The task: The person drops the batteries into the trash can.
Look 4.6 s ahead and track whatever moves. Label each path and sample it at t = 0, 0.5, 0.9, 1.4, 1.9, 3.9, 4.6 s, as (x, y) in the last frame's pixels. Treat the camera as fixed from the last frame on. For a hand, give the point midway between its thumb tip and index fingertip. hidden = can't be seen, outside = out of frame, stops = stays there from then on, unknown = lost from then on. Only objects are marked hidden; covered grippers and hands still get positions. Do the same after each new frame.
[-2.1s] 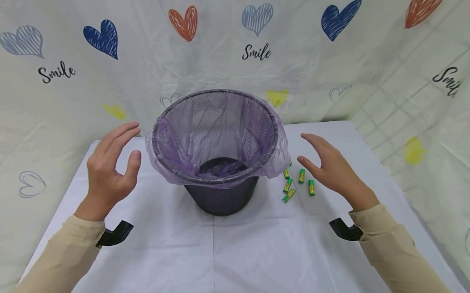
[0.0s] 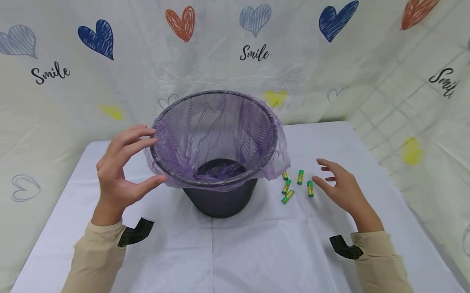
green and yellow battery: (310, 189) (310, 189) (310, 189) (310, 189) (309, 188) (303, 152) (298, 142)
right hand: (322, 170) (320, 182) (318, 189) (317, 190) (316, 188) (312, 155) (307, 145)

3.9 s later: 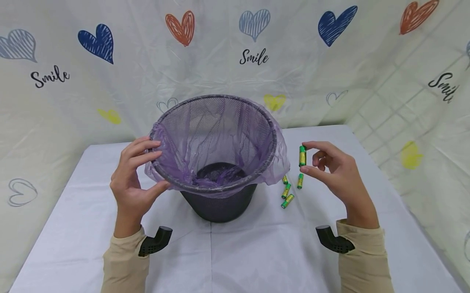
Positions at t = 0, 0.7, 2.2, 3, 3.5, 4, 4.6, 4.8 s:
black mesh trash can with purple liner: (216, 157) (215, 157) (221, 144) stops
green and yellow battery: (303, 156) (297, 147) (269, 120) (267, 123) (265, 123) hidden hidden hidden
left hand: (170, 168) (170, 167) (186, 156) (185, 153) (185, 153) (185, 153) (184, 154) (184, 156)
right hand: (311, 159) (306, 149) (277, 122) (275, 125) (273, 125) (277, 125) (302, 126) (307, 131)

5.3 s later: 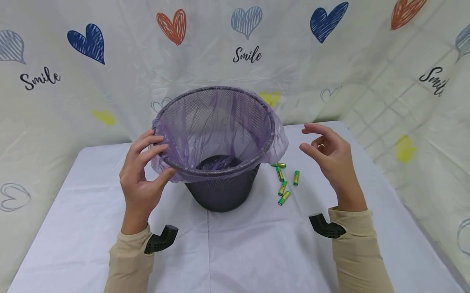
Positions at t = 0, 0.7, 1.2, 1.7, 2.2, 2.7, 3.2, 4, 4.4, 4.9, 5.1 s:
right hand: (311, 137) (314, 148) (316, 155) (313, 161) (311, 166) (308, 171) (307, 174) (302, 178) (301, 179) (301, 175) (302, 171)

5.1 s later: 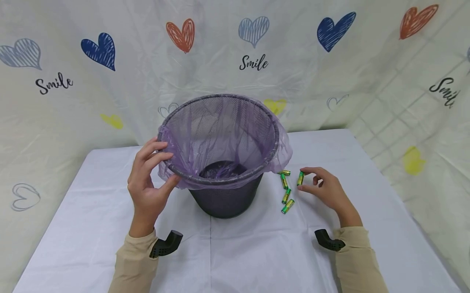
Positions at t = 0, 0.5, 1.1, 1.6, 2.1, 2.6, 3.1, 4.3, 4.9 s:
green and yellow battery: (300, 178) (303, 170) (311, 164) (305, 157) (301, 149) (292, 143) (286, 139) (271, 128) (262, 129)
right hand: (307, 179) (310, 171) (319, 166) (313, 159) (309, 152) (301, 146) (293, 141) (278, 129) (270, 130)

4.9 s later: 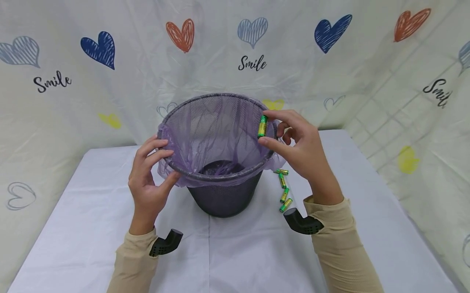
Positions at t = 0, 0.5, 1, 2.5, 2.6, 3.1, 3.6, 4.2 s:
right hand: (269, 128) (268, 130) (269, 130) (291, 135) (292, 135) (297, 136) stops

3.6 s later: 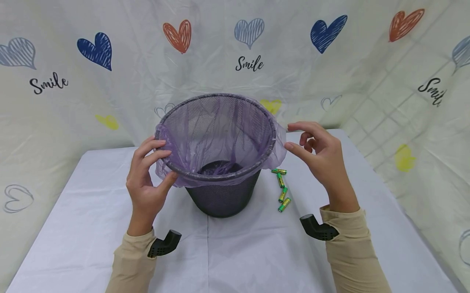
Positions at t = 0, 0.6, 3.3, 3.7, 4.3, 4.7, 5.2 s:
right hand: (295, 137) (297, 138) (292, 156) (292, 158) (292, 160) (292, 162) (294, 165)

